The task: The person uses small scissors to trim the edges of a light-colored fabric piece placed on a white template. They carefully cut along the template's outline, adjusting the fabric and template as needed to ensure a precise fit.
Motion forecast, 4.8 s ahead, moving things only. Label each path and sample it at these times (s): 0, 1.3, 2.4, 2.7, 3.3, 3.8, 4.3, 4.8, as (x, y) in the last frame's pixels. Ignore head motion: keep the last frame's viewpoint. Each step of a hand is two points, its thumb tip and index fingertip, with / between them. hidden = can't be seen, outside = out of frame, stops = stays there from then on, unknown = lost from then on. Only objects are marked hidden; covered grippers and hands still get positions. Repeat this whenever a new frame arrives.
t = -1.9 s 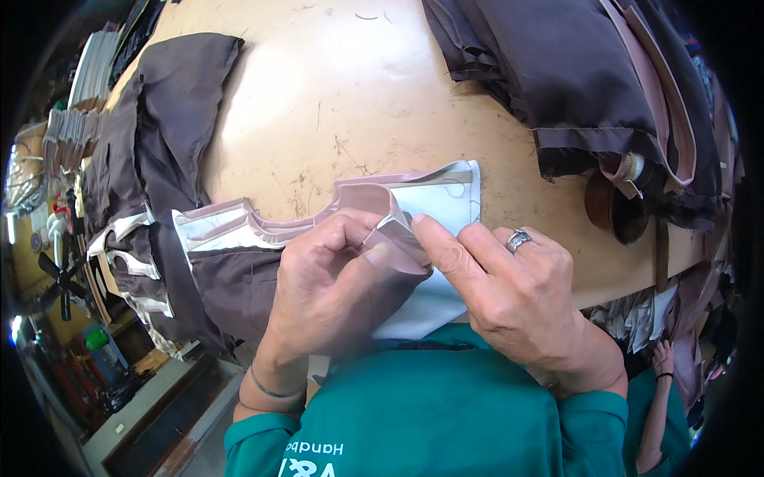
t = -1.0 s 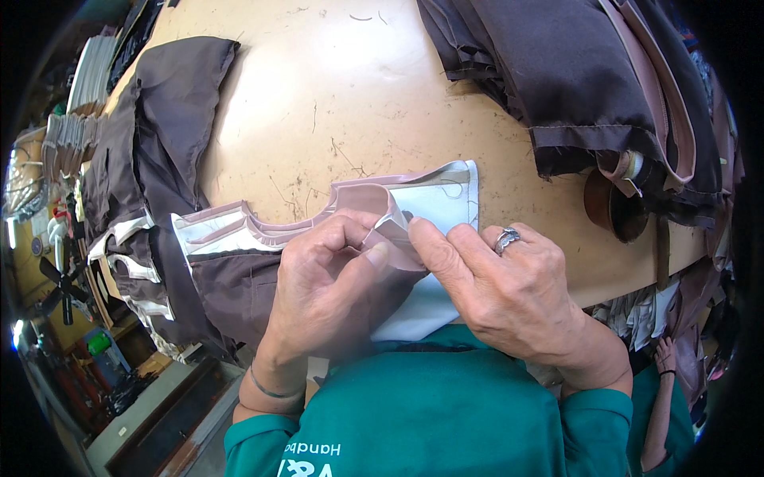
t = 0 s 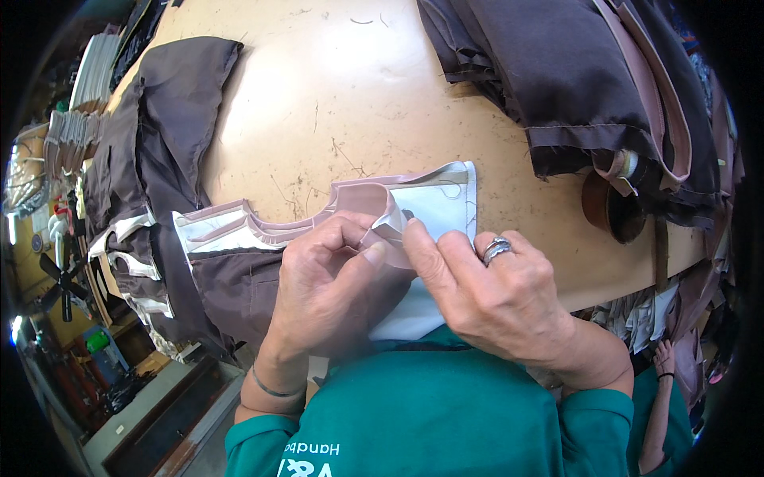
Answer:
brown bag lining with pink and white trim: (265, 273) (238, 328) (253, 308) (255, 297) (270, 294) (191, 371) (274, 319) (288, 314)
small black thread scissors: (400, 236) (411, 265) (416, 258) (370, 301) (356, 276) (379, 282) (404, 288) (401, 267)
left hand: (375, 255)/(377, 255) (333, 332)/(306, 324) (321, 331)/(303, 307) (317, 315)/(298, 299) (324, 302)/(329, 297) (301, 437)/(290, 438) (344, 333)/(356, 329) (343, 343)/(349, 318)
right hand: (451, 266)/(429, 222) (407, 269)/(368, 246) (388, 321)/(373, 302) (388, 307)/(381, 291) (385, 296)/(380, 274) (330, 399)/(273, 401) (401, 323)/(383, 313) (401, 306)/(384, 293)

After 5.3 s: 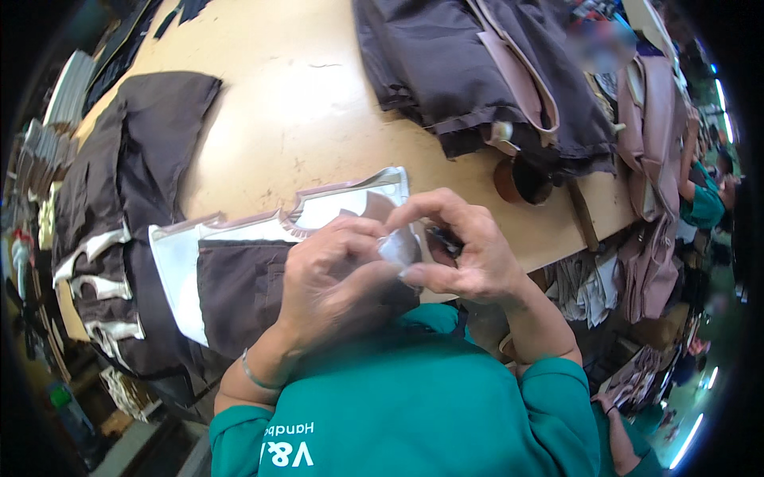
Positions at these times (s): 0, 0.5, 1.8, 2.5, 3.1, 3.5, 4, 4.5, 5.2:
brown bag lining with pink and white trim: (270, 268) (270, 268) (289, 262) (294, 260) (301, 259) (303, 258) (303, 258) (305, 256) (310, 256)
small black thread scissors: (445, 240) (443, 238) (457, 250) (431, 246) (433, 232) stops
left hand: (395, 270)/(384, 261) (395, 262)/(384, 253) (412, 244)/(402, 248) (410, 233)/(408, 235) (420, 240)/(415, 242) (421, 240)/(418, 242) (425, 234)/(421, 233) (424, 241)/(424, 242) (428, 241)/(429, 237)
right hand: (403, 279)/(401, 220) (411, 260)/(406, 242) (431, 276)/(436, 216) (444, 263)/(432, 221) (455, 251)/(443, 207) (465, 250)/(446, 207) (468, 259)/(441, 218) (468, 258)/(448, 216) (467, 255)/(452, 215)

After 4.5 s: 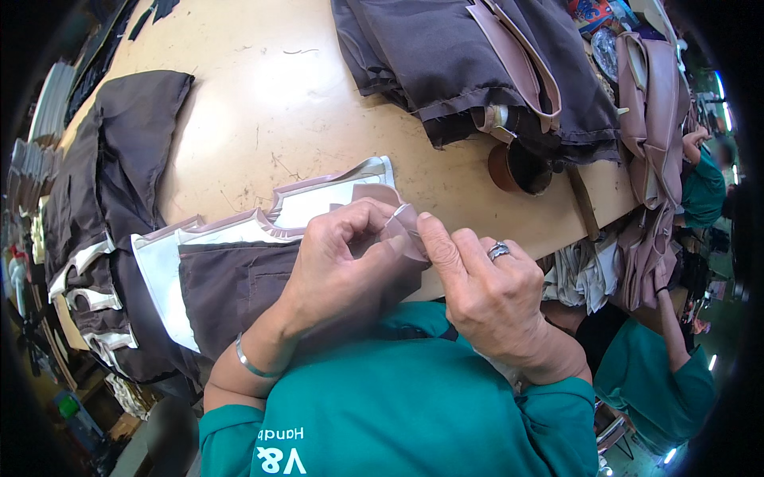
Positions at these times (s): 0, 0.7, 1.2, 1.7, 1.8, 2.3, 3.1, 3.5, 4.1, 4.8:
small black thread scissors: (417, 236) (418, 238) (415, 237) (417, 238) (417, 238) (410, 249) (424, 243) (425, 216) (410, 245) (414, 247)
left hand: (407, 246)/(408, 246) (412, 245)/(413, 239) (413, 246)/(410, 244) (413, 249)/(410, 247) (413, 251)/(410, 248) (397, 257)/(399, 253) (385, 257)/(377, 242) (385, 249)/(386, 242) (393, 240)/(392, 242) (402, 237)/(399, 235)
right hand: (458, 262)/(435, 216) (458, 258)/(440, 215) (455, 260)/(434, 213) (455, 262)/(437, 215) (455, 263)/(438, 217) (447, 274)/(438, 235) (411, 248)/(400, 208) (403, 237)/(399, 203) (444, 264)/(424, 222) (457, 272)/(426, 230)

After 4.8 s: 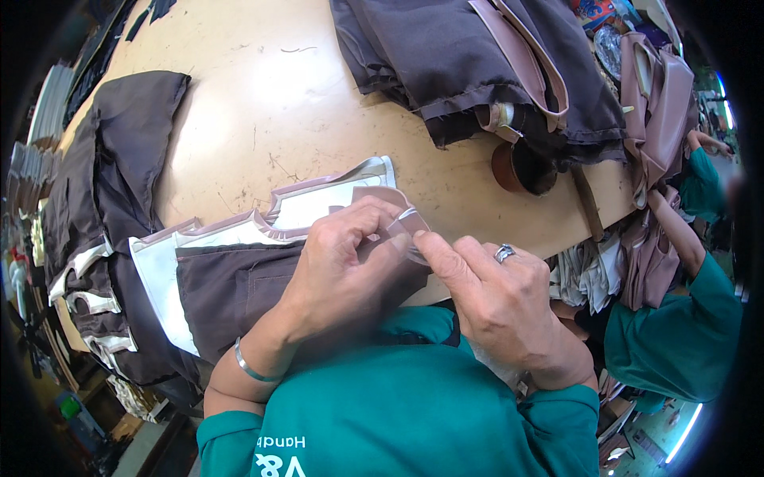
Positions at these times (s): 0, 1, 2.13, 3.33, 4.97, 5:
left hand: (403, 241)/(400, 239) (405, 250)/(408, 255) (411, 253)/(408, 248) (413, 257)/(410, 255) (413, 248)/(416, 245) (413, 248)/(416, 246)
right hand: (460, 277)/(428, 234) (462, 271)/(441, 225) (455, 271)/(443, 234) (451, 279)/(438, 238) (465, 265)/(444, 225) (464, 265)/(445, 225)

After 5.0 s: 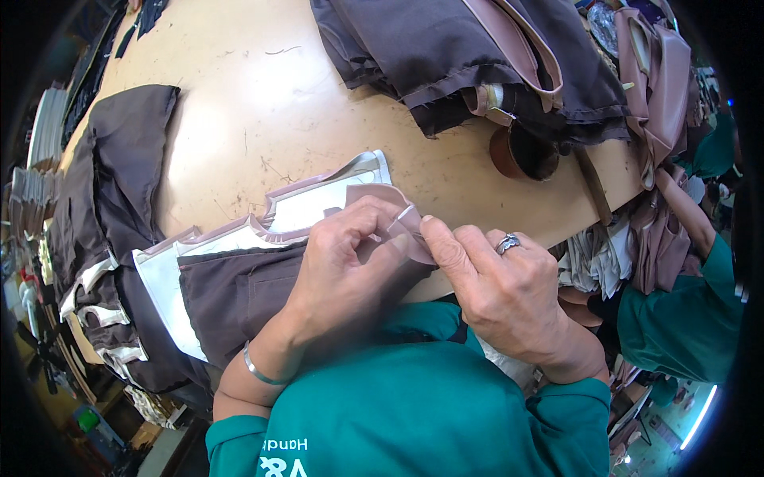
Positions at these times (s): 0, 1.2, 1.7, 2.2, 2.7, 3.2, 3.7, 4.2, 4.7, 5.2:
brown bag lining with pink and white trim: (277, 272) (281, 273) (276, 272) (276, 273) (253, 277) (261, 276) (269, 273) stops
small black thread scissors: (418, 237) (464, 230) (470, 210) (459, 201) (460, 207) (411, 213) (418, 216) (421, 218) (424, 219) (428, 219)
left hand: (406, 245)/(411, 242) (420, 261)/(421, 251) (410, 222)/(398, 213) (403, 229)/(400, 212) (393, 219)/(382, 205) (376, 201)/(380, 200) (380, 206)/(382, 194) (384, 206)/(386, 194) (378, 205)/(384, 196) (383, 211)/(389, 203)
right hand: (462, 260)/(438, 219) (449, 245)/(446, 184) (444, 232)/(445, 175) (438, 226)/(426, 181) (426, 226)/(437, 166) (421, 238)/(417, 180) stops

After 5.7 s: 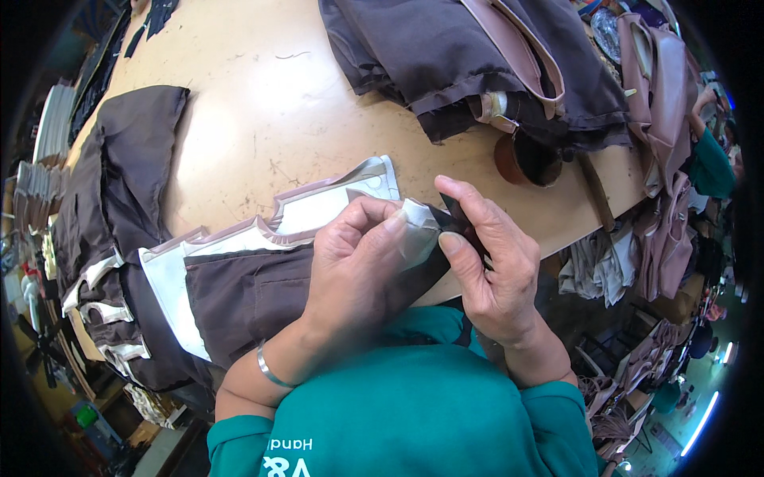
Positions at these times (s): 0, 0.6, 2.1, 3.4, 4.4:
brown bag lining with pink and white trim: (284, 271) (261, 277) (240, 281) (220, 307) (255, 295)
small black thread scissors: (458, 221) (438, 217) (376, 218) (345, 219) (404, 190)
left hand: (400, 220)/(409, 216) (378, 232)/(373, 215) (343, 255)/(334, 241) (331, 241)/(324, 224) (369, 237)/(370, 231)
right hand: (450, 231)/(453, 176) (418, 245)/(397, 188) (357, 240)/(349, 184) (336, 242)/(322, 193) (393, 218)/(372, 168)

